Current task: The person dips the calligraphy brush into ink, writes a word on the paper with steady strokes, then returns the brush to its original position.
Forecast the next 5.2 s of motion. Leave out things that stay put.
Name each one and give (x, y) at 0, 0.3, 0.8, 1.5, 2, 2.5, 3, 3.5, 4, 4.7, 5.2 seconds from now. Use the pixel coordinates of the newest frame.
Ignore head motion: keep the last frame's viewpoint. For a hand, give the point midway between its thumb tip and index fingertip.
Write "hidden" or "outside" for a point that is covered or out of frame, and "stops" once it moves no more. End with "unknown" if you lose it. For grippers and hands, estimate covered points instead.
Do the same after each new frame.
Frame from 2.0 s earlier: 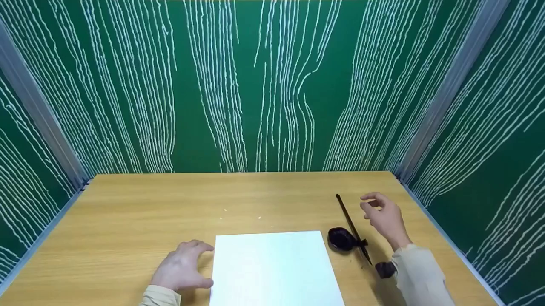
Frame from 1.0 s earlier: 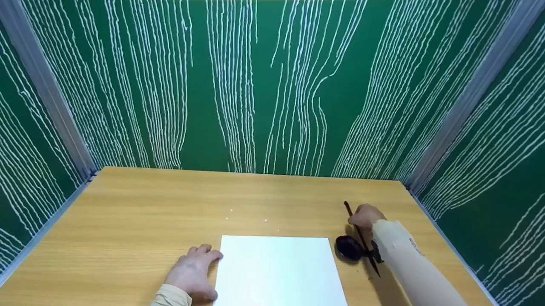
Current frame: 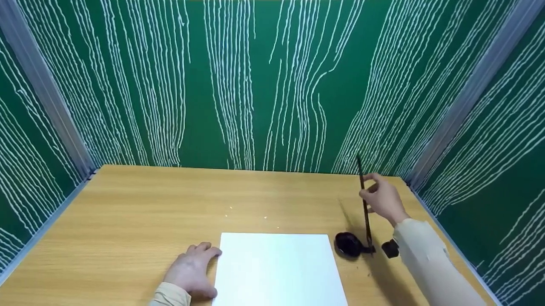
dark calligraphy brush: (365, 207) (370, 197) (370, 210) (373, 212) (372, 213) (370, 212) (370, 212) (371, 212) (376, 212) (378, 213) (381, 211)
right hand: (371, 184) (383, 184) (385, 200) (388, 202) (388, 203) (384, 204) (384, 204) (384, 203) (392, 202) (395, 202) (399, 201)

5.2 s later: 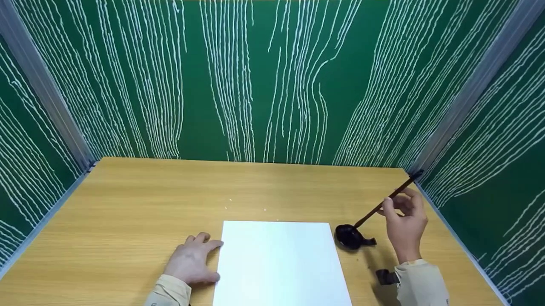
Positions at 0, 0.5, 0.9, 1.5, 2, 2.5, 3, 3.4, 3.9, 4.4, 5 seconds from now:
dark calligraphy brush: (381, 204) (382, 204) (386, 202) (383, 194) (340, 190) (293, 195) (259, 203) (251, 204) (249, 205) stops
right hand: (401, 194) (401, 193) (405, 192) (399, 187) (356, 182) (306, 187) (271, 195) (262, 197) (259, 199) stops

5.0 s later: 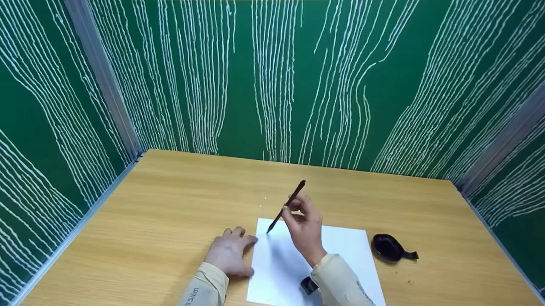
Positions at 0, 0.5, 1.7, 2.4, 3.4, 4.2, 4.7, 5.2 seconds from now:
dark calligraphy brush: (285, 207) (285, 208) (282, 217) (281, 219) (292, 210) stops

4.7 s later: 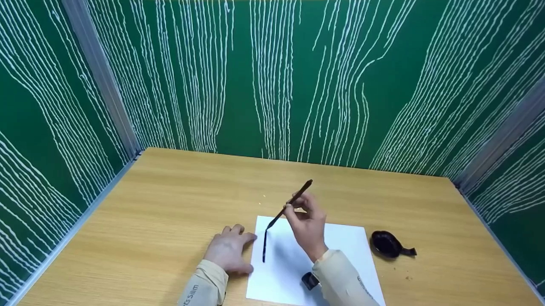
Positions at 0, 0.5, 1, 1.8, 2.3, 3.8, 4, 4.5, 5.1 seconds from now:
dark calligraphy brush: (290, 204) (288, 206) (287, 206) (288, 207) (289, 208) (293, 213) (293, 215) stops

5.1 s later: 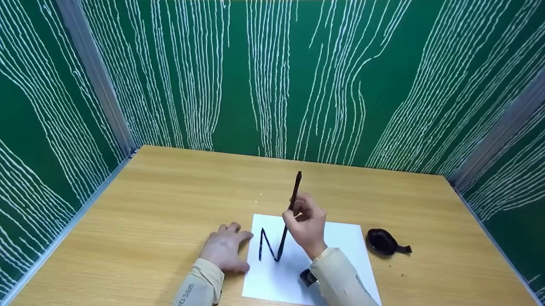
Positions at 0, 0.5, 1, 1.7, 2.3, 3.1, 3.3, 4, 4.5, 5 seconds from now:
dark calligraphy brush: (289, 216) (289, 214) (290, 212) (292, 208) (294, 205) (295, 202) (295, 202) (309, 198) (306, 202) (302, 204)
right hand: (300, 205) (301, 204) (302, 202) (303, 200) (306, 198) (306, 196) (306, 196) (322, 192) (318, 197) (313, 199)

